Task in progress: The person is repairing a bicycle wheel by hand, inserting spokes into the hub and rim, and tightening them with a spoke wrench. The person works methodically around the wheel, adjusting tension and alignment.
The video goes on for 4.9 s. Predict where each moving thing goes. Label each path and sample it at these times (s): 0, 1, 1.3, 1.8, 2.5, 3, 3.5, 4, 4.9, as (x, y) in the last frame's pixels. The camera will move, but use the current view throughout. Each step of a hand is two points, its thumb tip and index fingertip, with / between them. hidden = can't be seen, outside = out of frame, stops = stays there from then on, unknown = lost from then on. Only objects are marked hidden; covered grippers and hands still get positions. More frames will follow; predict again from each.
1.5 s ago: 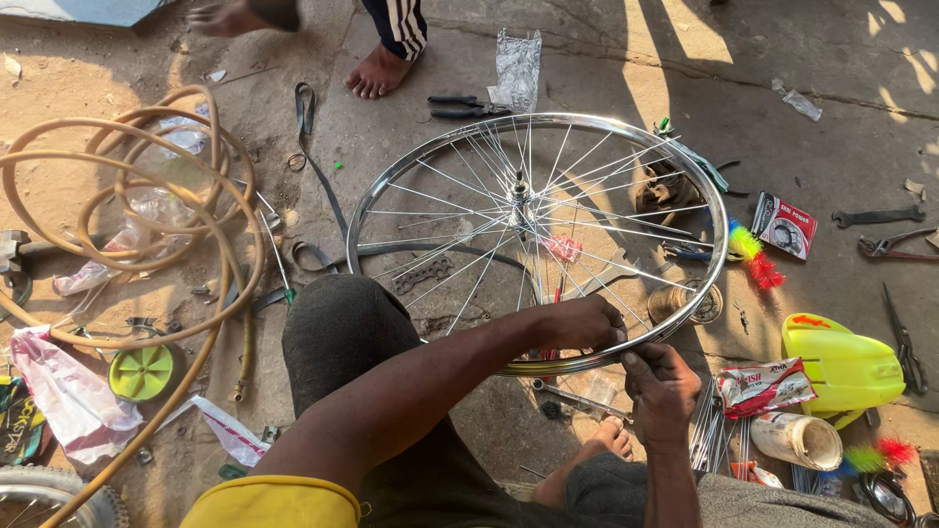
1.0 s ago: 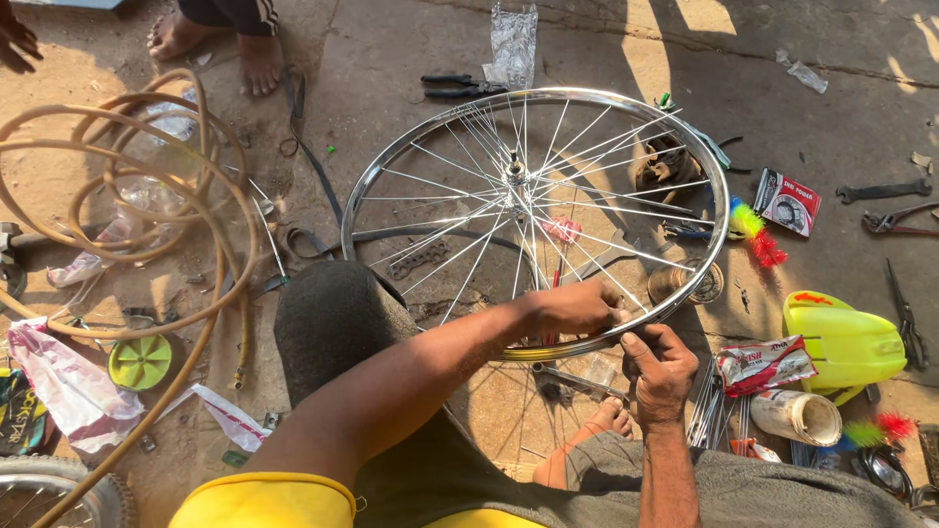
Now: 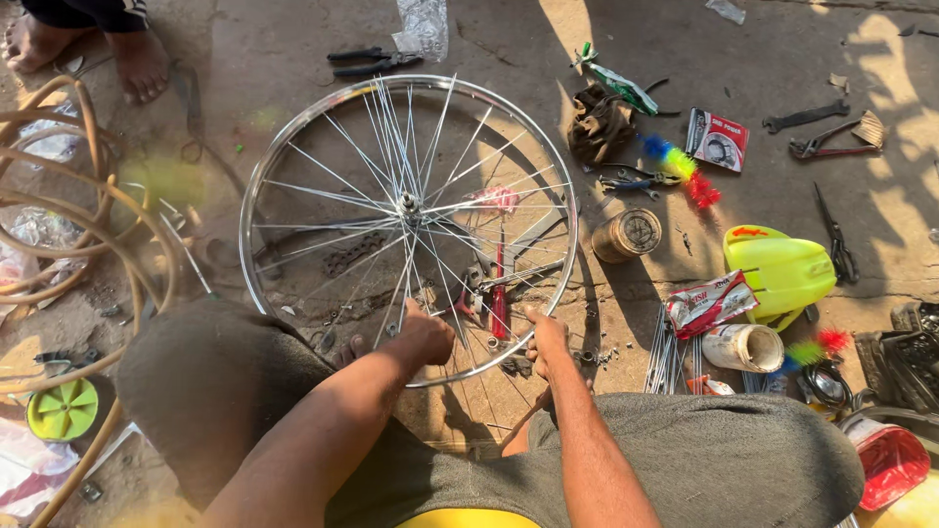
silver spoked bicycle wheel: (409, 223) (379, 185) (382, 178) (388, 181) (385, 178) (387, 179) (379, 185) (373, 178) (403, 194)
left hand: (442, 341)/(445, 339) (401, 203)/(412, 211) (405, 219)/(411, 208) (410, 208)/(415, 209) (407, 209)/(416, 209) (408, 208)/(417, 210) (430, 215)/(411, 214) (427, 256)/(425, 264) (502, 302)/(504, 310)
right hand: (528, 310)/(528, 321) (455, 254)/(461, 251) (453, 230)/(460, 235) (453, 211)/(453, 210) (459, 173)/(457, 165) (423, 146)/(423, 147) (489, 280)/(483, 287) (534, 307)/(528, 306) (547, 284)/(548, 281)

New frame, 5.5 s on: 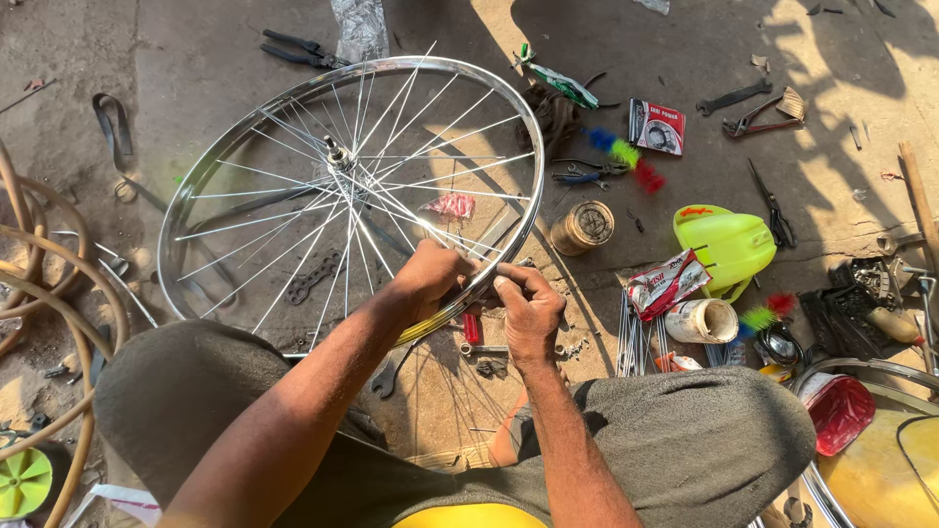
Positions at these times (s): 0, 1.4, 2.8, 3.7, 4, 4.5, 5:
silver spoked bicycle wheel: (348, 185) (347, 188) (352, 184) (348, 182) (343, 185) (350, 163) (345, 149)
left hand: (474, 267)/(480, 276) (469, 259)/(470, 269) (470, 269)/(475, 282) (453, 245)/(441, 256) (458, 240)/(450, 255) (477, 237)/(474, 230) (481, 239)/(471, 243)
right hand: (500, 282)/(498, 269) (486, 292)/(491, 279) (483, 284)/(485, 273) (483, 286)/(484, 275) (481, 288)/(482, 275) (445, 304)/(444, 296) (473, 309)/(463, 295)

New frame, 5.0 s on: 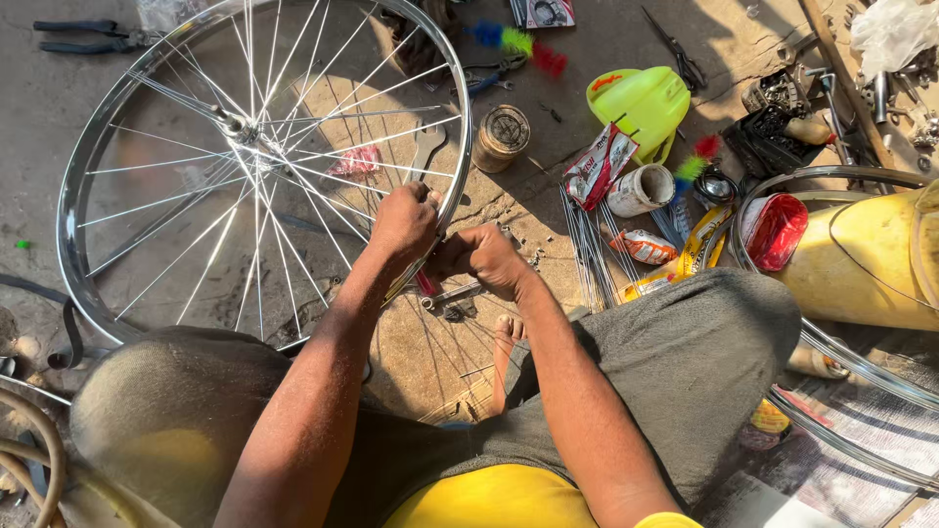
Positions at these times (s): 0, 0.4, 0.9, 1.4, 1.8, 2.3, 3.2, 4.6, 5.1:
silver spoked bicycle wheel: (261, 158) (279, 158) (284, 149) (281, 159) (293, 158) (287, 166) (285, 163) (276, 169) (276, 176)
left hand: (438, 193)/(429, 201) (443, 211)/(439, 219) (450, 219)/(442, 231) (452, 232)/(441, 235) (457, 236)/(449, 235) (457, 227)/(454, 240) (459, 219)/(457, 226) (453, 207)/(450, 213) (449, 217)/(448, 220)
right hand: (458, 262)/(443, 254) (501, 274)/(507, 268) (502, 239)/(512, 225) (528, 243)/(566, 234) (496, 222)/(508, 196) (504, 263)/(498, 233) (545, 228)/(540, 221) (503, 206)/(496, 198) (483, 232)/(481, 223)

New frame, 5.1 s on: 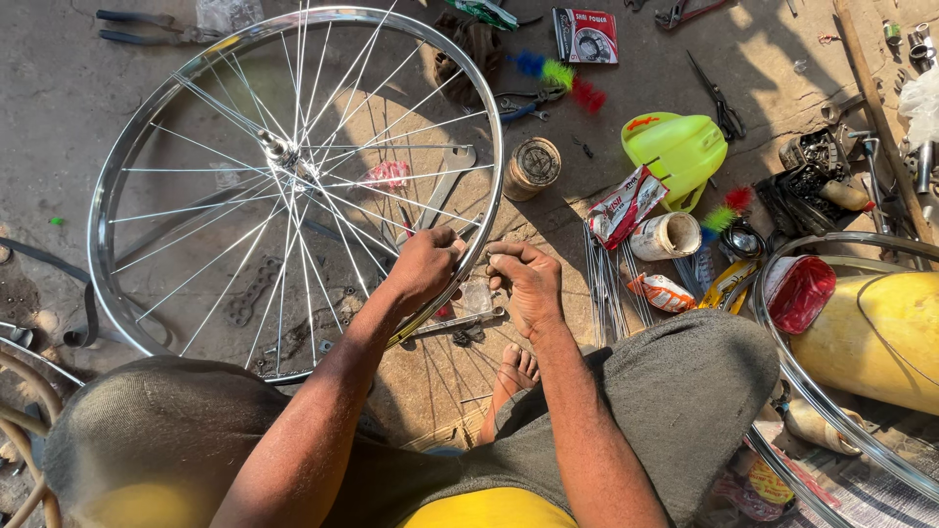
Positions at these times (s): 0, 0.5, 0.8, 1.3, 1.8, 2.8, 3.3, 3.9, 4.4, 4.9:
left hand: (461, 242)/(460, 243) (465, 244)/(463, 252) (462, 243)/(461, 252) (463, 248)/(461, 257) stops
right hand: (494, 261)/(492, 252) (471, 268)/(475, 262) (468, 270)/(470, 263) (469, 270)/(475, 262) (468, 267)/(474, 262) (470, 269)/(472, 261) (470, 268)/(476, 255) (465, 268)/(466, 263) (475, 268)/(474, 256) (470, 267)/(475, 258)

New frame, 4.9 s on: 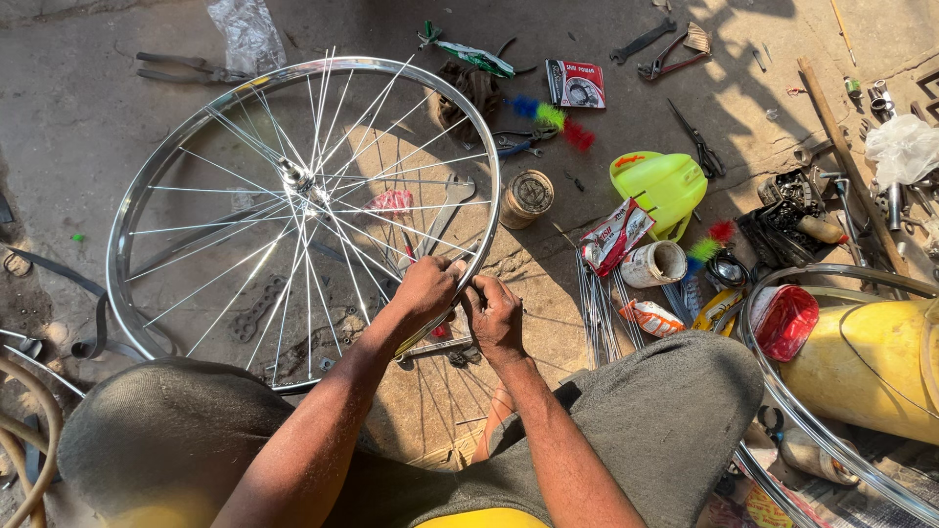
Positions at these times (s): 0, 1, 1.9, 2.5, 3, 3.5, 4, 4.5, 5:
silver spoked bicycle wheel: (304, 205) (303, 207) (306, 208) (289, 215) (295, 214) (294, 224) (296, 227) (282, 237) (270, 226)
left hand: (459, 267)/(457, 284) (458, 270)/(452, 284) (463, 272)/(450, 295) (423, 304)/(409, 326) (425, 313)/(427, 321) (421, 324)/(413, 338) (414, 332)/(412, 347) (335, 232)/(335, 254) (310, 227)/(317, 229)
right hand: (466, 290)/(471, 281) (467, 292)/(473, 281) (468, 295)/(470, 288) (465, 294)/(461, 288) (466, 266)/(470, 261) (470, 273)/(468, 272) (464, 279)/(462, 279) (449, 293)/(449, 292) (435, 194)/(438, 214)

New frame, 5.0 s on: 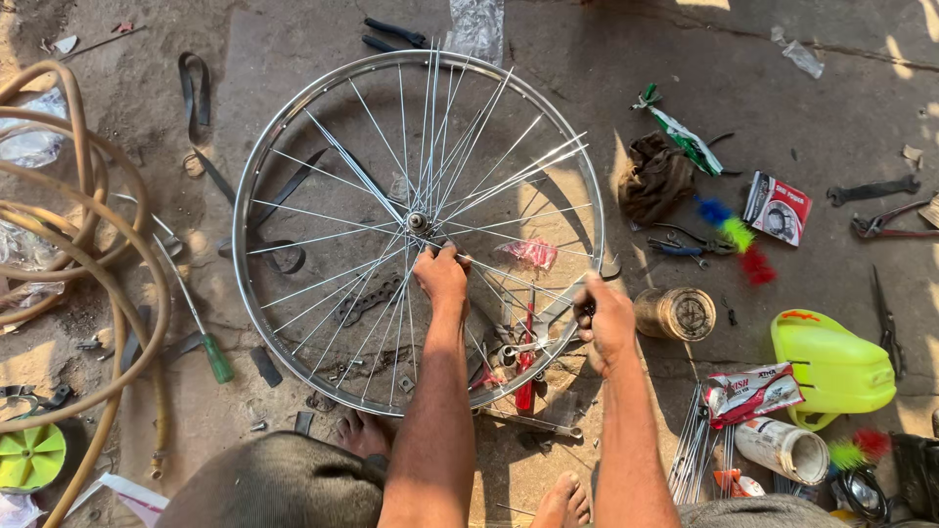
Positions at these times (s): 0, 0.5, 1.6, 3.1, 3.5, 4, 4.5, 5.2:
silver spoked bicycle wheel: (418, 229) (417, 223) (390, 201) (384, 196) (382, 199) (380, 200) (396, 210) (388, 209)
left hand: (450, 244)/(454, 249) (446, 246)/(449, 241) (451, 277)/(447, 284) (448, 266)/(448, 276) (446, 265)/(446, 279) (444, 266)/(447, 276) (491, 278)/(511, 276) (483, 261)/(496, 280)
right hand: (588, 277)/(579, 297) (588, 310)/(579, 332) (540, 335)/(543, 332) (498, 303)/(499, 295) (489, 306)/(484, 301) (527, 328)/(522, 326) (536, 293)/(526, 294) (493, 265)/(474, 271)

